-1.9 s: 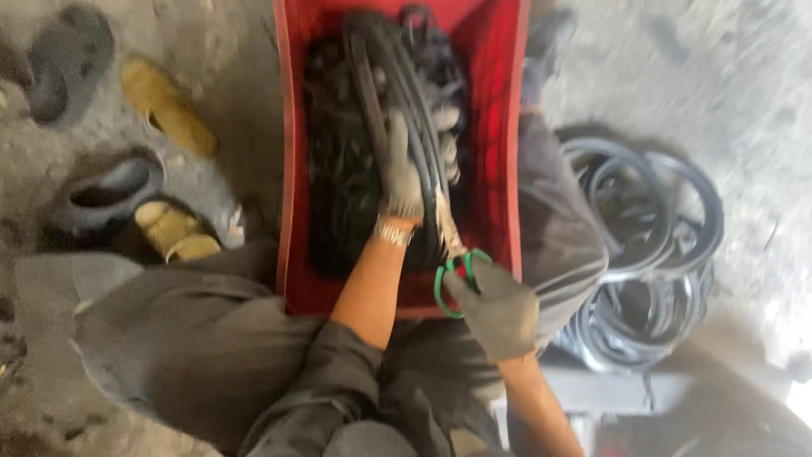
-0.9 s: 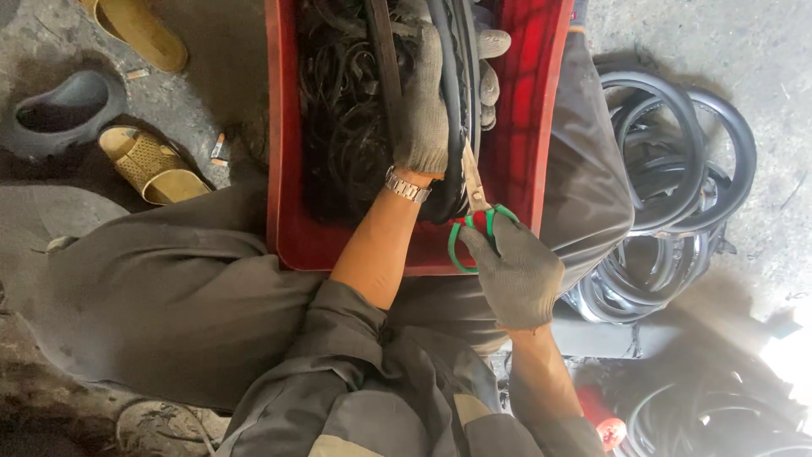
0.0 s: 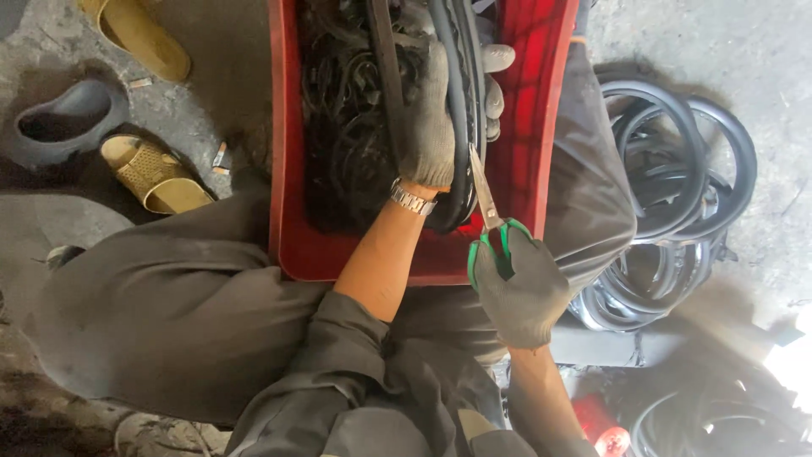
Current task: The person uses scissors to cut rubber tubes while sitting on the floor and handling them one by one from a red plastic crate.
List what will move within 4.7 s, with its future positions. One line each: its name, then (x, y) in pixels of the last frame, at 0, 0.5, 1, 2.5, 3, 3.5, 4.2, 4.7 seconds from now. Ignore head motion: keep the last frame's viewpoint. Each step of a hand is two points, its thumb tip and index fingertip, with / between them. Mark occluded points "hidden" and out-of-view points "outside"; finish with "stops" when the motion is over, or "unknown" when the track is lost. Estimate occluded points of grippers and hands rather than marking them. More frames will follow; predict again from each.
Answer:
green-handled scissors: (491, 218) (483, 211) (485, 210) (486, 205) (489, 194) (492, 186) (489, 180) (482, 177)
black rubber ring: (447, 96) (446, 99) (450, 106) (450, 121) (453, 122) (456, 121) (457, 121) (447, 121)
left hand: (431, 42)/(501, 57) (430, 48)/(501, 58) (436, 50)/(503, 59) (444, 58)/(481, 88) (446, 60)/(502, 77) (449, 70)/(508, 73) (448, 71)/(502, 75) (429, 65)/(494, 80)
right hand: (483, 242)/(501, 233) (471, 238)/(497, 229) (471, 233)/(498, 219) (470, 227)/(496, 215) (474, 221)/(503, 206) (475, 215)/(508, 196) (473, 209)/(501, 205) (468, 210)/(495, 202)

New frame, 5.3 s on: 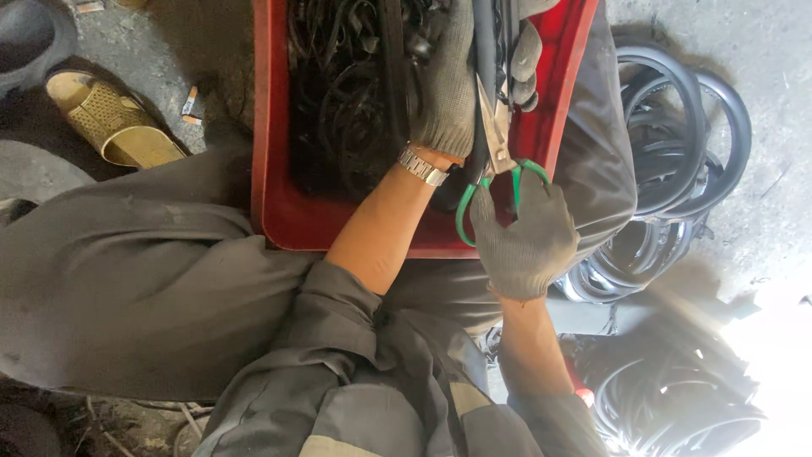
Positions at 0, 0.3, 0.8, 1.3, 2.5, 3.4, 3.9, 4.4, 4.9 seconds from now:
green-handled scissors: (500, 157) (501, 146) (504, 148) (504, 144) (504, 164) (503, 164) (506, 163) (509, 176) (513, 173)
left hand: outside/(524, 15) outside/(526, 7) outside/(525, 6) (479, 3)/(523, 57) (476, 4)/(524, 30) (465, 19)/(514, 32) (452, 24)/(509, 31) (451, 16)/(508, 30) (467, 4)/(501, 40)
right hand: (478, 190)/(510, 180) (476, 179)/(511, 167) (483, 181)/(515, 159) (480, 175)/(521, 156) (481, 189)/(518, 168) (485, 193)/(518, 179) (491, 190)/(520, 186) (496, 204)/(521, 192) (500, 201)/(522, 193)

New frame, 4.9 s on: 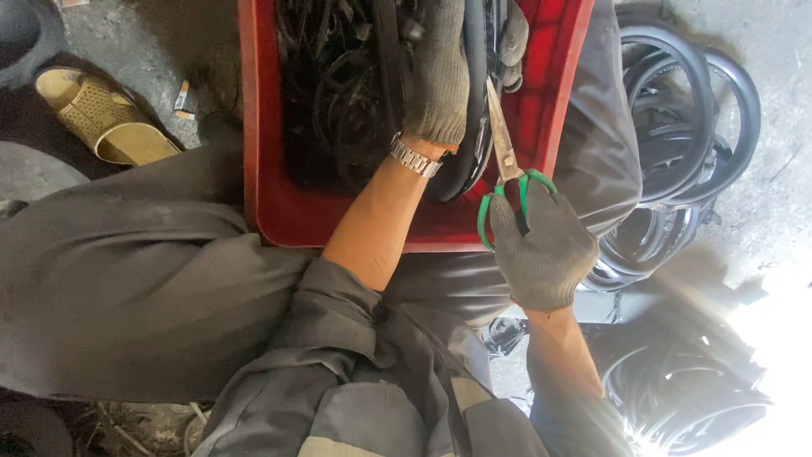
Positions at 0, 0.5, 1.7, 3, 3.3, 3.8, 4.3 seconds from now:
green-handled scissors: (509, 165) (508, 165) (504, 159) (513, 145) (510, 135) (499, 177) (506, 162)
left hand: outside/(494, 27) outside/(500, 24) outside/(508, 32) outside/(529, 24) outside/(510, 41) outside/(489, 2) outside/(505, 22)
right hand: (497, 194)/(519, 186) (495, 195)/(520, 185) (485, 185)/(521, 165) (493, 175)/(526, 166) (493, 170)/(522, 164) (486, 203)/(515, 182) (489, 192)/(524, 170)

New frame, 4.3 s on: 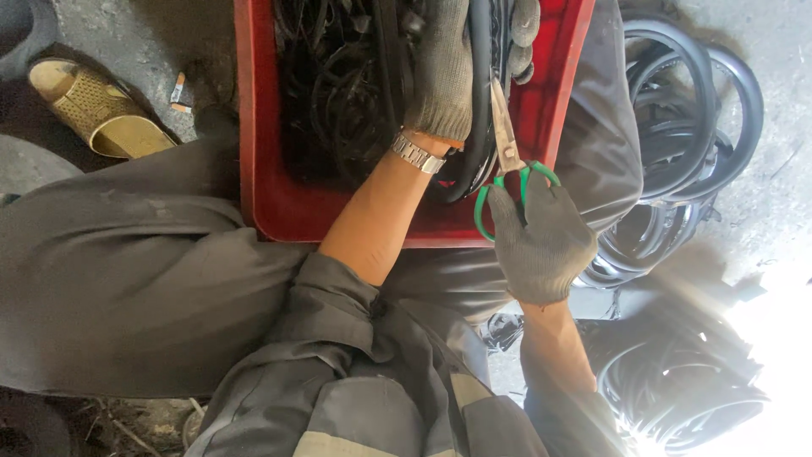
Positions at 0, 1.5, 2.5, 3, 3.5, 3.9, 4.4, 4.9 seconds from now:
green-handled scissors: (510, 157) (508, 162) (509, 150) (507, 164) (531, 224) (500, 209) (507, 189) (499, 183)
black rubber ring: (468, 74) (467, 73) (472, 74) (467, 70) (507, 69) (476, 61) (472, 75) (462, 76)
left hand: outside/(511, 13) outside/(513, 20) outside/(511, 18) outside/(504, 2) outside outside outside/(502, 10) outside/(482, 8)
right hand: (492, 188)/(528, 166) (494, 191)/(517, 179) (494, 181)/(523, 168) (503, 191)/(511, 181) (535, 255)/(504, 229) (505, 240)/(507, 219) (498, 216)/(519, 198) (486, 208)/(517, 186)

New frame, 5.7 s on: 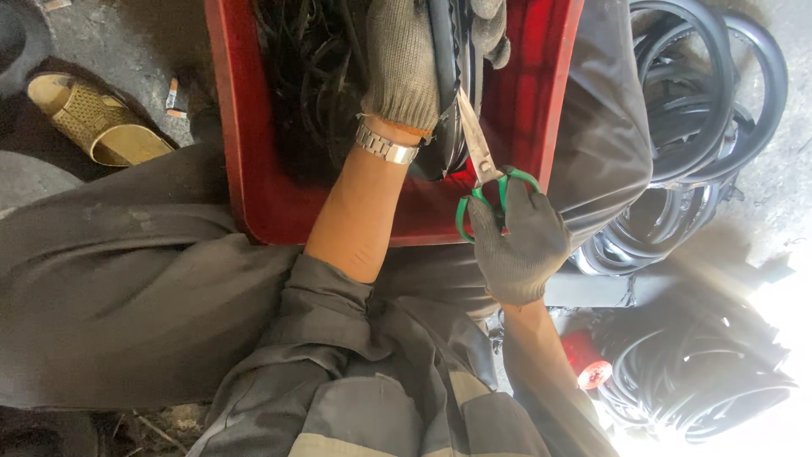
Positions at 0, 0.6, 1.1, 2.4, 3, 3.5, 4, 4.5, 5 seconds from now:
green-handled scissors: (486, 170) (480, 160) (486, 156) (492, 183) (485, 181) (495, 235) (494, 173) (494, 170) (486, 161)
black rubber ring: (440, 66) (435, 62) (440, 62) (449, 58) (458, 59) (448, 57) stops
left hand: outside outside outside outside outside outside outside outside outside/(452, 4)
right hand: (471, 198)/(504, 169) (470, 191)/(495, 163) (479, 184)/(505, 163) (490, 215)/(506, 187) (497, 212)/(488, 192) (520, 266)/(513, 227) (486, 211)/(513, 188) (482, 205)/(517, 178) (469, 190)/(502, 167)

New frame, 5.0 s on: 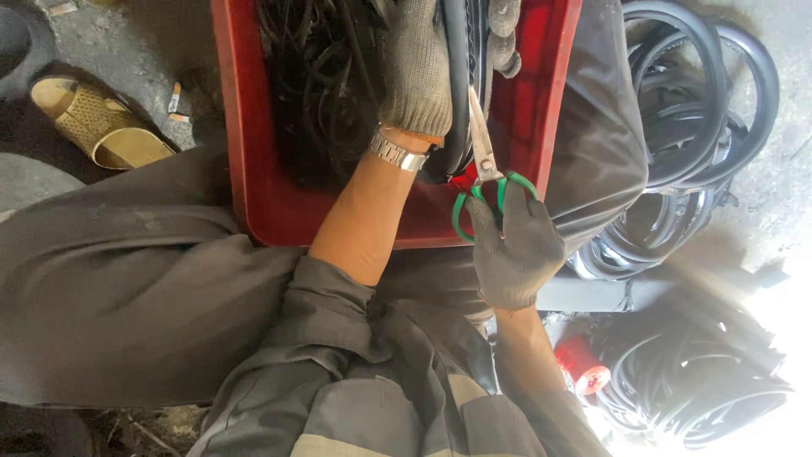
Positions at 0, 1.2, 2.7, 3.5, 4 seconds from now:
green-handled scissors: (487, 169) (481, 138) (488, 151) (523, 178) (520, 192)
left hand: (423, 0)/(454, 17) outside/(454, 11) outside/(456, 3) outside/(503, 1) outside
right hand: (470, 197)/(502, 175) (466, 176)/(505, 146) (475, 183)/(509, 160) (518, 207)/(529, 187) (528, 234)/(535, 200)

